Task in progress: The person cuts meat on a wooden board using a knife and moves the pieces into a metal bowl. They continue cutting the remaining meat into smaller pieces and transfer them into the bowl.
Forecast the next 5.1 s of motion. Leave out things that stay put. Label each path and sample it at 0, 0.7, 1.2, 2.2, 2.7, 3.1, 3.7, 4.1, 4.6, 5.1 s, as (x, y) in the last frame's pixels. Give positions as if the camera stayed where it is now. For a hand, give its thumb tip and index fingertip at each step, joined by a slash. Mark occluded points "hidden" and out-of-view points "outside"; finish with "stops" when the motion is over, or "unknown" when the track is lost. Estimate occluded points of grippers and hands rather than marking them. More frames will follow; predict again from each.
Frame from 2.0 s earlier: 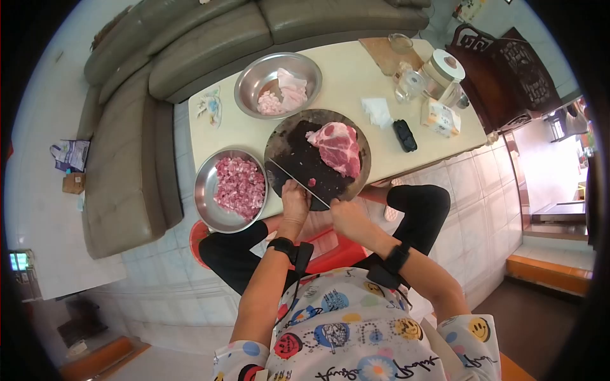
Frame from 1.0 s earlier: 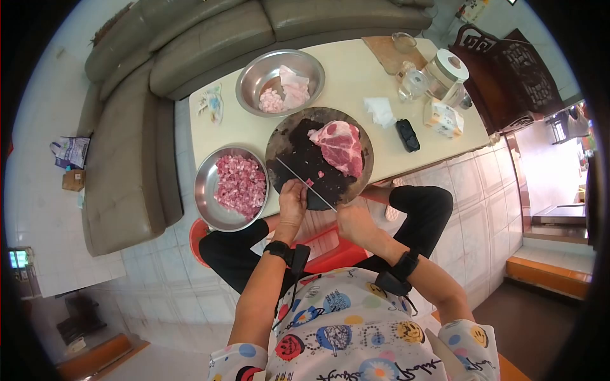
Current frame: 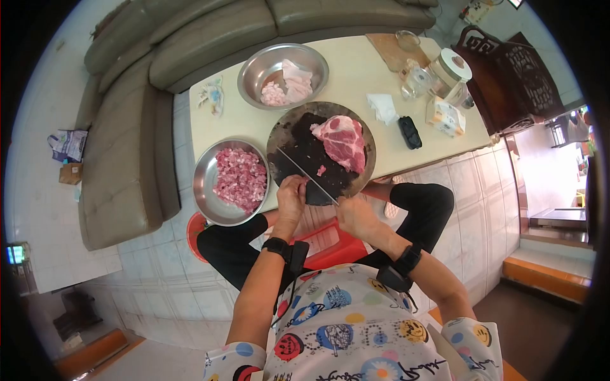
steel cleaver: (315, 182) (300, 175) (333, 160) (372, 173) (394, 170) (391, 173) (393, 181) (363, 181) (336, 177) (323, 188)
left hand: (303, 184)/(302, 181) (301, 184)/(300, 182) (304, 177)/(302, 167) (247, 184)/(246, 177) (242, 181)/(242, 174) (246, 167)/(249, 157) (308, 142)/(315, 133) (310, 171)/(309, 163) (307, 175)/(307, 168) (307, 177)/(306, 172)
right hand: (342, 213)/(343, 210) (327, 203)/(328, 197) (348, 193)/(352, 198) (380, 201)/(381, 211) (399, 199)/(397, 208) (395, 204)/(395, 213) (397, 214)/(395, 221) (375, 216)/(374, 223) (355, 214)/(358, 214) (355, 217)/(356, 214)

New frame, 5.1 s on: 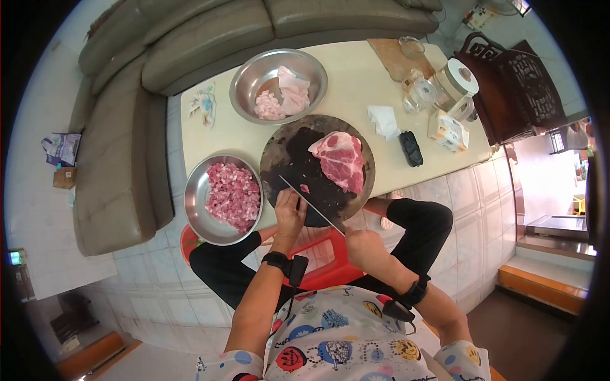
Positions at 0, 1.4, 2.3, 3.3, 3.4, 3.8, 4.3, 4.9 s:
steel cleaver: (319, 212) (325, 190) (293, 184) (323, 193) (316, 201) (300, 191) (316, 198) (315, 201)
small strip of pork: (304, 190) (305, 199) (304, 195) (311, 200) (307, 202) (309, 201) (309, 206) (297, 209)
left hand: (303, 198)/(301, 194) (303, 199)/(300, 198) (302, 201)/(300, 198) (309, 206)/(305, 202) (307, 205)/(304, 201) (307, 207)/(305, 205) (308, 208)/(303, 206) (292, 212)/(292, 206)
right hand: (351, 243)/(353, 240) (344, 229)/(349, 229) (320, 217)/(322, 213) (343, 228)/(347, 227) (337, 234)/(342, 233) (321, 223)/(324, 220) (343, 232)/(345, 229) (340, 234)/(343, 230)

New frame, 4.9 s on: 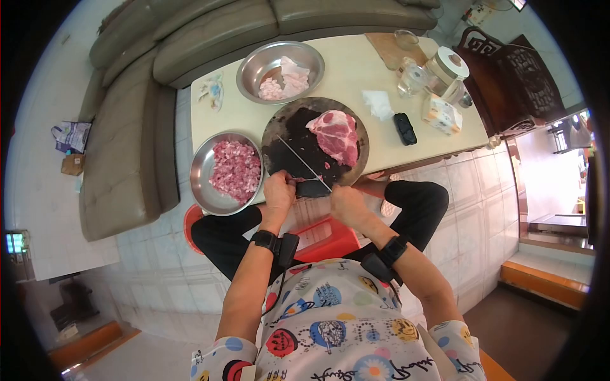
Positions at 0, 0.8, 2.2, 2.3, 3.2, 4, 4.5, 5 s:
steel cleaver: (311, 170) (317, 162) (318, 180) (319, 180) (317, 166) (330, 167) (311, 178) (283, 162)
small strip of pork: (295, 180) (285, 174) (300, 178) (300, 177) (302, 176) (301, 178) (301, 174) (296, 167)
left hand: (290, 182)/(289, 177) (287, 171)/(287, 167) (301, 177)/(298, 175) (300, 176)/(299, 175) (294, 178)/(296, 173) (303, 181)/(301, 176) (300, 180)/(299, 177) (298, 183)/(298, 183)
right hand: (334, 201)/(337, 199) (335, 198)/(340, 195) (347, 209)/(349, 207) (341, 208)/(348, 206) (333, 197)/(335, 194) (342, 196)/(343, 203) (338, 210)/(339, 207) (306, 186)/(307, 181)

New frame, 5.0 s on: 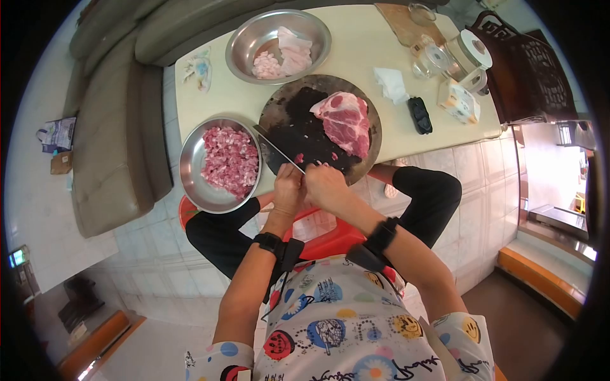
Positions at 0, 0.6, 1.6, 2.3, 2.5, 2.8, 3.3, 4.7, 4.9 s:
steel cleaver: (285, 155) (323, 157) (323, 166) (321, 168) (312, 170) (286, 142) (314, 164) (378, 153) (375, 158)
small strip of pork: (299, 159) hidden (306, 162) (308, 163) (309, 161) (303, 155) (319, 165) (324, 148) hidden
left hand: (302, 177)/(302, 177) (290, 163)/(290, 152) (305, 167)/(303, 163) (304, 166)/(302, 163) (305, 171)/(304, 165) (303, 170)/(303, 166) (303, 170)/(301, 162) (327, 151)/(326, 146) (336, 157)/(338, 150)
right hand: (312, 184)/(313, 177) (342, 203)/(344, 199) (339, 207)/(342, 207) (342, 210)/(346, 207) (339, 211)/(342, 207) (313, 178)/(316, 172) (340, 201)/(343, 199) (381, 198)/(378, 198) (380, 201)/(377, 197)

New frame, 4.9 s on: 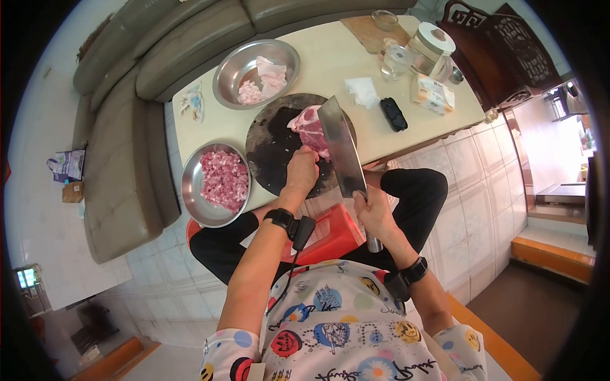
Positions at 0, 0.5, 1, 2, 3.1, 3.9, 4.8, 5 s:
steel cleaver: (344, 156) (343, 159) (330, 164) (337, 165) (317, 187) (315, 155) (325, 167) (320, 173)
left hand: (315, 164)/(316, 158) (243, 174)/(242, 168) (220, 177)/(215, 172) (216, 193)/(214, 188) (304, 181)/(302, 179) (291, 176)/(292, 169) (239, 190)/(236, 178) (227, 193)/(224, 180)
right hand: (356, 196)/(353, 193) (354, 199)/(351, 198) (344, 201)/(344, 206) (350, 201)/(350, 206) (349, 216)/(350, 213) (332, 191)/(336, 192) (341, 194)/(342, 197) (337, 198)/(338, 199)

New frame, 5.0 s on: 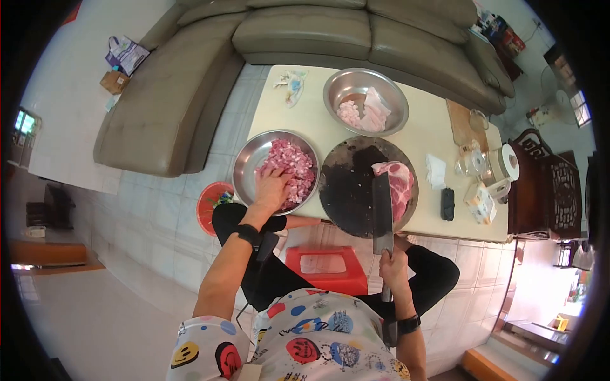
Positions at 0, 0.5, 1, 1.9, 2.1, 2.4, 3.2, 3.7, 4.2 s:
steel cleaver: (382, 222) (387, 225) (411, 240) (458, 222) (458, 223) (460, 221) (448, 228) (387, 212) (368, 210)
large chunk of raw pork: (396, 187) (396, 187) (396, 187) (396, 187) (396, 189) (401, 194) (365, 191) stops
left hand: (286, 188)/(290, 175) (268, 180)/(272, 172) (277, 182)/(280, 179) (371, 175)/(371, 165) (390, 178)/(384, 167) (401, 185)/(397, 174) (350, 197)/(340, 179) (344, 186)/(334, 168) (346, 186)/(333, 168)
right hand: (385, 250)/(384, 251) (387, 255)/(385, 258) (406, 267)/(403, 275) (457, 248)/(457, 256) (457, 247)/(456, 255) (458, 248)/(457, 252) (448, 249)/(448, 256) (388, 247)/(388, 250) (372, 244)/(376, 246)

